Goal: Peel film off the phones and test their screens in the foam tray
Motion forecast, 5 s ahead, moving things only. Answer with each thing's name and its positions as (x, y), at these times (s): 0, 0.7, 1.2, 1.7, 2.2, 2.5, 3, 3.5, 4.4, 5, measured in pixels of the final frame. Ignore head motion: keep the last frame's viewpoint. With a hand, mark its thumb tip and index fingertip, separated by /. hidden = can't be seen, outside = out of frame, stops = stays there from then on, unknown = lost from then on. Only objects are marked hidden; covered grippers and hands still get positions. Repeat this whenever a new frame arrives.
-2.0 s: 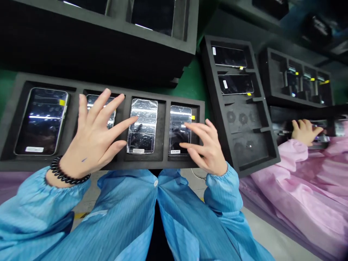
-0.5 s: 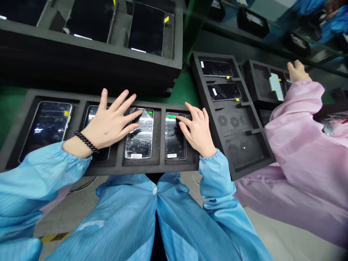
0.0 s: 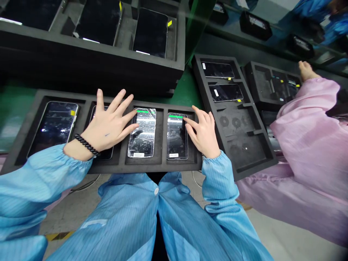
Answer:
left hand: (139, 125)/(142, 115) (137, 158)/(138, 139) (138, 174)/(135, 152) (136, 177)/(133, 159) (131, 175)/(136, 158) (143, 177)/(145, 157) (151, 176)/(155, 156) (150, 171)/(156, 151) (153, 170)/(154, 150) (158, 137)/(158, 123)
right hand: (187, 124)/(182, 120) (186, 147)/(183, 141) (189, 154)/(185, 146) (188, 138)/(184, 129) (195, 143)/(190, 134) (196, 144)/(191, 135) (194, 152)/(187, 150) (190, 145)/(186, 139) (189, 135)/(185, 130) (186, 124)/(184, 118)

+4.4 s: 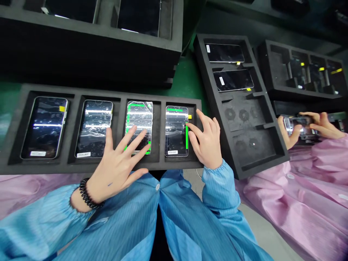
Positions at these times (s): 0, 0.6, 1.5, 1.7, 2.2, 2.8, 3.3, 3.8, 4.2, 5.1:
left hand: (150, 168)/(151, 146) (154, 133)/(155, 118) (155, 137)/(154, 119) (156, 152)/(154, 131) (152, 130)/(156, 116) (154, 117)/(157, 106) (152, 114)/(154, 105) (146, 115)/(149, 106) (147, 119)/(150, 107) (147, 167)/(156, 144)
right hand: (189, 131)/(185, 125) (186, 118)/(185, 111) (188, 124)/(185, 114) (188, 128)/(185, 118) (188, 129)/(184, 121) (183, 121)/(180, 112) (181, 118)/(179, 110) (169, 117)/(166, 109) (169, 117)/(166, 110) (167, 154)/(164, 145)

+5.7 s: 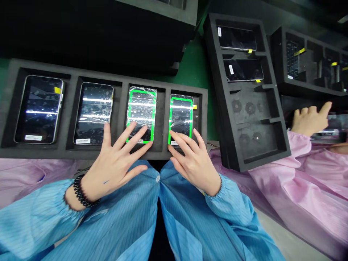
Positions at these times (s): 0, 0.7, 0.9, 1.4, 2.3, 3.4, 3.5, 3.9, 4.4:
left hand: (148, 166)/(158, 142) (130, 166)/(136, 139) (133, 165)/(139, 139) (138, 165)/(133, 137) (136, 146)/(134, 121) (139, 103)/(142, 86) (139, 103)/(142, 85) (138, 105)/(140, 91) (138, 107)/(140, 93)
right hand: (172, 156)/(168, 148) (188, 153)/(182, 147) (193, 153)/(187, 147) (194, 154)/(191, 144) (192, 139)/(189, 128) (193, 110)/(190, 103) stops

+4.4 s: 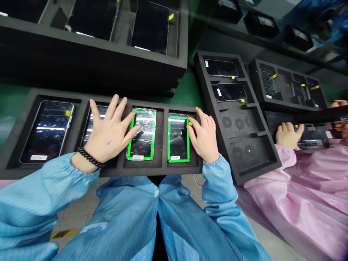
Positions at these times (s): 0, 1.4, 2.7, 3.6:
left hand: (140, 126)/(141, 113) (116, 111)/(113, 85) (112, 110)/(113, 89) (74, 128)/(91, 109)
right hand: (187, 126)/(186, 120) (135, 119)/(134, 112) (168, 120)/(164, 114) (172, 125)/(170, 116)

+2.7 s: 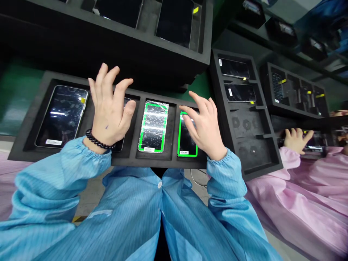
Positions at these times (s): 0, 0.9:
left hand: (136, 101)/(133, 80) (97, 115)/(111, 98)

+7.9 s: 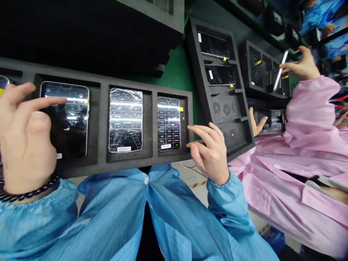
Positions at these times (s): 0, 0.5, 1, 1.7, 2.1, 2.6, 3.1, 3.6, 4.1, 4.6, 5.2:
right hand: (191, 143)/(185, 149) (147, 107)/(144, 99) (142, 103)/(139, 94) (116, 159)/(112, 152) (119, 151)/(114, 145) (120, 152)/(116, 144) (121, 147)/(117, 141) (132, 124)/(128, 120) (139, 106)/(136, 103) (144, 97)/(140, 94) (114, 95)/(113, 89)

